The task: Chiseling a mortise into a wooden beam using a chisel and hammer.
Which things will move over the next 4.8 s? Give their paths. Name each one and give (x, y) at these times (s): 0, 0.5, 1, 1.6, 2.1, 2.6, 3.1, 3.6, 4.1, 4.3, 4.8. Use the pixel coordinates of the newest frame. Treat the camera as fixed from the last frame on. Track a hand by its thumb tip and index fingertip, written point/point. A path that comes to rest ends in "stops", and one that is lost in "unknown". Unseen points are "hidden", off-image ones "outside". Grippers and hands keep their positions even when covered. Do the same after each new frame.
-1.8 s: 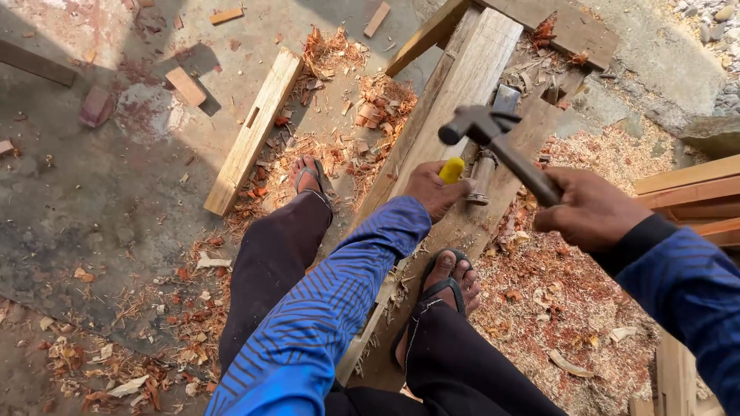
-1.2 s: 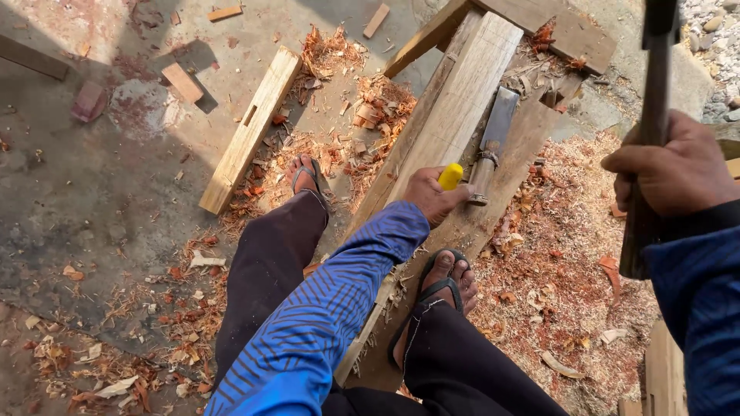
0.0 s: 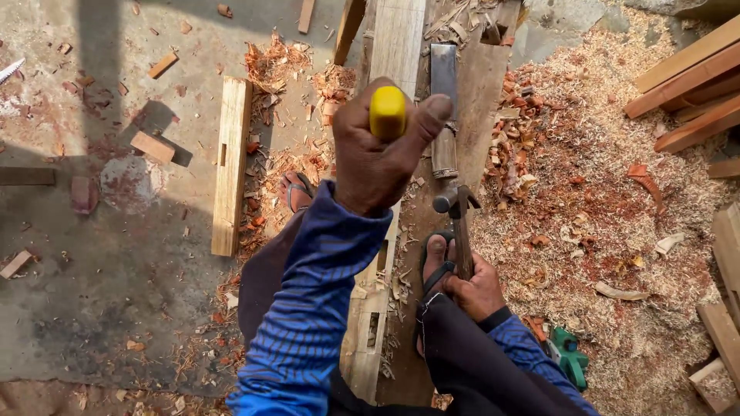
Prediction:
yellow-handled chisel: (387, 116) (330, 262) (311, 273) (377, 237) (372, 275) (413, 321) (401, 335) (409, 318) (417, 346) (394, 291) (388, 284)
claw hammer with wooden handle: (461, 240) (465, 240) (464, 240) (494, 261) (582, 362) outside outside (465, 387) (497, 382) (482, 372) (497, 377)
left hand: (452, 133)/(415, 149) (391, 294)/(365, 262) (375, 285)/(343, 256) (422, 246)/(386, 245) (411, 280)/(396, 283) (454, 339)/(423, 332) (443, 351)/(423, 332) (439, 344)/(431, 330) (473, 389)/(427, 359) (444, 313)/(410, 310) (427, 297)/(403, 299)
right hand: (448, 289)/(449, 272) (451, 278)/(450, 258) (447, 275)/(449, 257) (475, 290)/(478, 276) unknown

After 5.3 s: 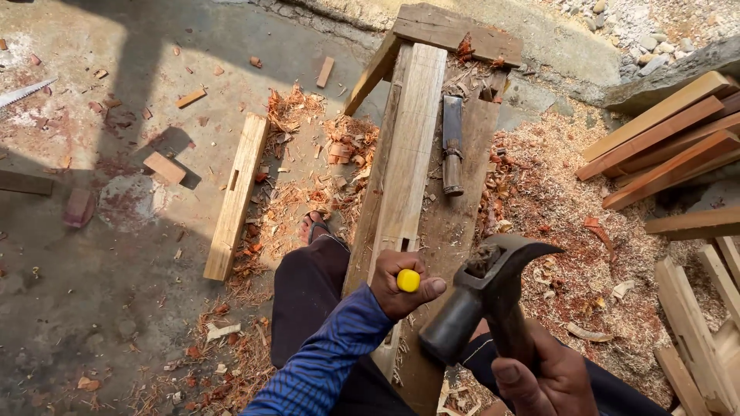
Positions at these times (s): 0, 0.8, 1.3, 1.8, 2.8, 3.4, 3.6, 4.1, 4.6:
yellow-handled chisel: (407, 281) (423, 276) (421, 203) (425, 241) (431, 284) (428, 276) (430, 277) (438, 283) (414, 202)
claw hammer with wooden handle: (509, 329) (523, 310) (478, 339) (509, 382) (490, 322) (498, 315) (463, 326) (536, 401) (501, 393)
left hand: (441, 287)/(418, 289) (448, 279)/(429, 276) (450, 212)/(434, 221) (462, 254)/(433, 255) (477, 297)/(469, 287) (453, 286)/(451, 274) (453, 282)/(455, 278) (481, 300)/(444, 295) (451, 208)/(423, 218)
right hand: (504, 357)/(496, 326) (514, 332)/(499, 319) (474, 359)/(462, 373) (510, 395)/(486, 400) (508, 341)/(495, 349) (481, 344)/(470, 343) (455, 337)/(490, 287) outside/(493, 415) outside/(473, 409)

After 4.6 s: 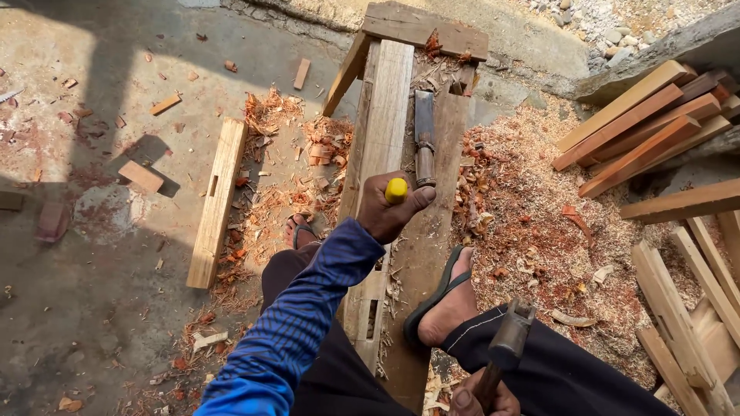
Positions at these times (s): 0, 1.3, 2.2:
yellow-handled chisel: (395, 192) (398, 150) (397, 159)
claw hammer with wooden handle: (491, 376) (483, 149) (482, 94)
left hand: (431, 195)/(405, 207) (424, 152)/(414, 165) (417, 159)/(412, 166)
right hand: outside/(466, 394) (464, 169)/(473, 166) (466, 123)/(477, 114)

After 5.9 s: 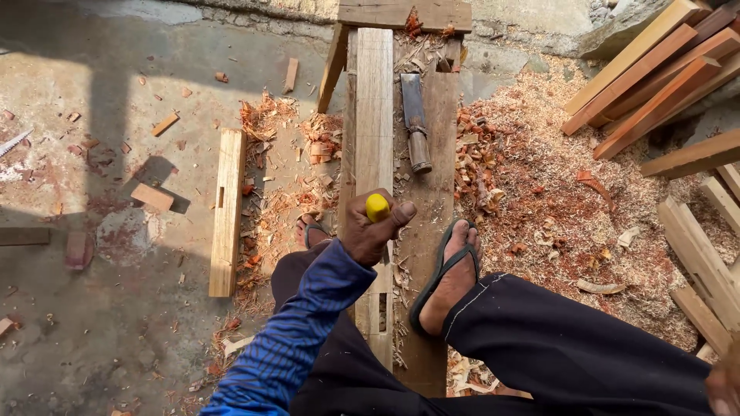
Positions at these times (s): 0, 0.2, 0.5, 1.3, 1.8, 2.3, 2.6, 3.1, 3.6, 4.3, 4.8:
yellow-handled chisel: (376, 208) (375, 212) (404, 247) (362, 189) (365, 191) (404, 251) (393, 224) (372, 234) (386, 340) (388, 318) (384, 300)
claw hammer with wooden handle: hidden hidden (573, 346) (475, 330) (473, 314) (471, 302) (448, 300) (440, 298) (406, 246) (414, 243) (414, 243)
left hand: (413, 212)/(398, 225) (408, 214)/(391, 228) (431, 263)/(407, 263) (398, 176)/(383, 192) (401, 189)/(383, 203) (432, 245)/(409, 247) (421, 225)/(406, 235) (405, 239)/(394, 211) (426, 399)/(403, 361) (391, 354)/(379, 316) (377, 296)/(389, 310)

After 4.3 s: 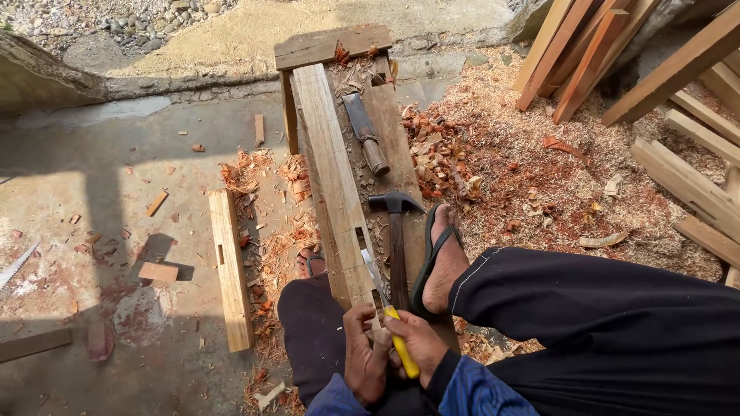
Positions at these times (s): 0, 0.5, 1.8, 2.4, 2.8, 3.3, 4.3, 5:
yellow-handled chisel: (388, 310) (385, 297) (388, 309) (384, 286) (387, 304) (386, 296) (388, 292) (394, 294)
left hand: (394, 337)/(379, 308) (378, 296)/(393, 306) (379, 306)/(402, 321) (377, 292)/(397, 309) (383, 297)/(399, 314) (380, 294)/(400, 309) (378, 290)/(406, 299) (385, 290)/(408, 299)
right hand: (387, 315)/(379, 319) (387, 298)/(381, 288) (393, 310)/(386, 297) (390, 300)/(383, 285) (391, 306)/(384, 293) (392, 302)/(384, 289) (393, 299)/(385, 289) (399, 299)/(391, 289)

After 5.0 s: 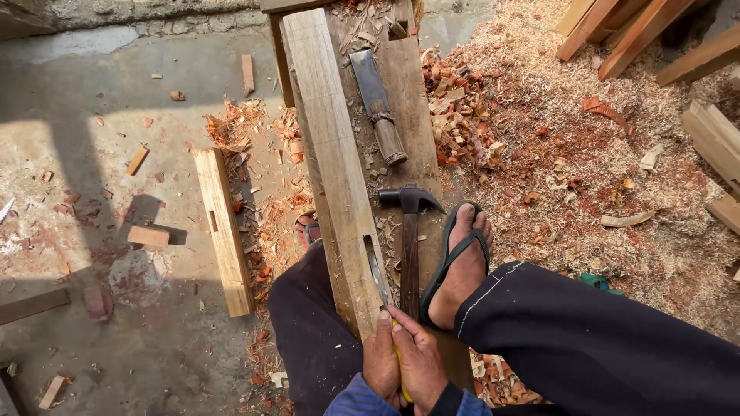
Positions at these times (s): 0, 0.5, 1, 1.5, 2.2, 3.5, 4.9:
yellow-handled chisel: (390, 314) (382, 292) (384, 311) (377, 314) (388, 331) (385, 335) (378, 323)
left hand: (379, 310)/(405, 319) (372, 303)/(397, 305) (374, 313)/(402, 326) (376, 319)/(395, 326) (380, 327)/(404, 343) (379, 319)/(401, 339) (372, 311)/(394, 322)
right hand: (395, 322)/(386, 305) (388, 316)/(378, 296) (390, 325)/(381, 308) (390, 332)/(384, 308) (399, 342)/(387, 314) (389, 331)/(383, 308) (383, 326)/(378, 305)

